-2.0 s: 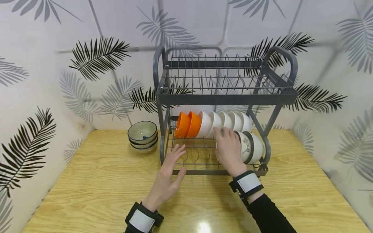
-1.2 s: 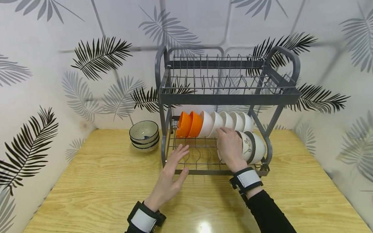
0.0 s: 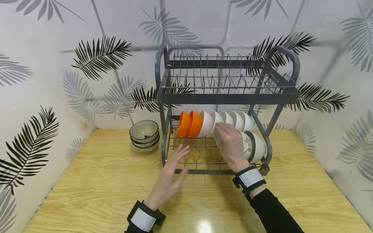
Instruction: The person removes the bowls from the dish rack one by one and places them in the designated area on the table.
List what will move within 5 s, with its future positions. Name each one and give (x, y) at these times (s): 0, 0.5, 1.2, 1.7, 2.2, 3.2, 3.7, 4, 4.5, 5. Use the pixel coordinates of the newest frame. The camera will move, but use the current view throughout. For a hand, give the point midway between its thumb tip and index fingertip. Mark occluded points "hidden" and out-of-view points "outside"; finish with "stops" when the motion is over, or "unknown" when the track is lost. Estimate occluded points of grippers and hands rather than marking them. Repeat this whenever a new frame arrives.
white bowl with brown rim: (225, 140) (221, 142) (214, 147) (213, 154) (210, 160) (202, 167) (185, 163) (167, 159) (141, 156) (138, 163)
left hand: (189, 156) (191, 157) (193, 159) (202, 167) (206, 173) (199, 181) (185, 179) (171, 175) (149, 169) (146, 173)
right hand: (218, 129) (224, 127) (222, 132) (216, 138) (210, 145) (202, 146) (206, 145) (210, 147) (211, 149) (212, 150)

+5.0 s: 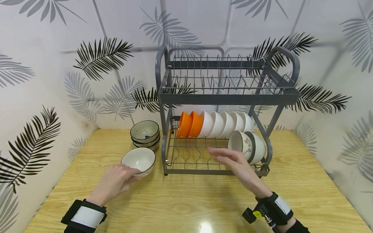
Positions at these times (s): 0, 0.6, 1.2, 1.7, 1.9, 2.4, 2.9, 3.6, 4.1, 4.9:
left hand: (146, 173) (146, 177) (151, 174) (160, 172) (164, 175) (172, 184) (175, 188) (178, 191) (180, 192) (181, 193)
right hand: (212, 151) (211, 152) (212, 152) (218, 150) (221, 150) (225, 147) (228, 147) (228, 142) (229, 140) (229, 136)

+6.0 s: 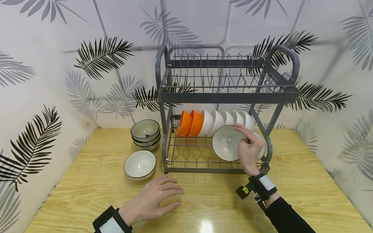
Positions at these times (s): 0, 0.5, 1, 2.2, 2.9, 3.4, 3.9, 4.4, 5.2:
white bowl with flower pattern: (228, 143) (222, 148) (217, 156) (205, 177) (201, 182) (193, 181) (177, 173) (152, 162) (138, 158)
left hand: (183, 192) (187, 191) (199, 192) (209, 189) (198, 198) (190, 197) (178, 189) (158, 176) (147, 166)
right hand: (237, 131) (228, 135) (218, 141) (203, 160) (200, 163) (201, 156) (210, 154) (218, 151) (219, 151)

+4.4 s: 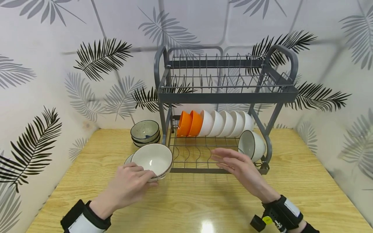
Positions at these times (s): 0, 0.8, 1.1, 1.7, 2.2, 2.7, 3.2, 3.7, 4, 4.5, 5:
white bowl with flower pattern: (152, 162) (137, 158) (141, 160) stops
left hand: (158, 176) (147, 167) (150, 168) (149, 169) (152, 167) (159, 163) (166, 167) (171, 172) (173, 175) (174, 176) (176, 177)
right hand: (217, 151) (219, 151) (218, 151) (218, 152) (221, 149) (229, 145) (236, 143) (239, 142) stops

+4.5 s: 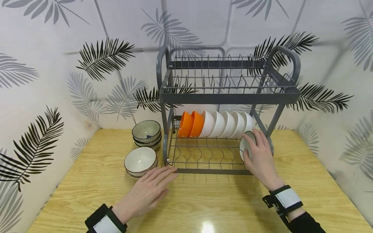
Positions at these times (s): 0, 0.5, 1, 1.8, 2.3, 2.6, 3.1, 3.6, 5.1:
white bowl with dark rim: (252, 146) (252, 147) (253, 147) (252, 145) (250, 143) (249, 144) (244, 146) (237, 154) (208, 178)
left hand: (176, 177) (178, 177) (178, 177) (178, 178) (179, 178) (180, 178) (183, 179) (189, 182) (209, 188)
right hand: (242, 141) (242, 141) (245, 138) (243, 137) (248, 136) (252, 133) (252, 134) (240, 140) (209, 160)

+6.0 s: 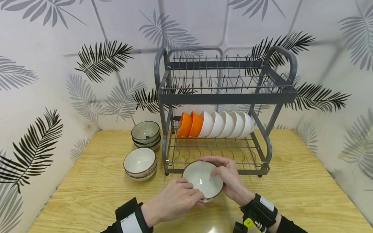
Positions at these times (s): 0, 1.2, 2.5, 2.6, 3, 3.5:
white bowl with dark rim: (203, 181) (176, 166) (138, 155) (138, 156) stops
left hand: (202, 197) (179, 180) (147, 164) (147, 165) (148, 167) (151, 165)
right hand: (204, 162) (206, 150) (208, 151) stops

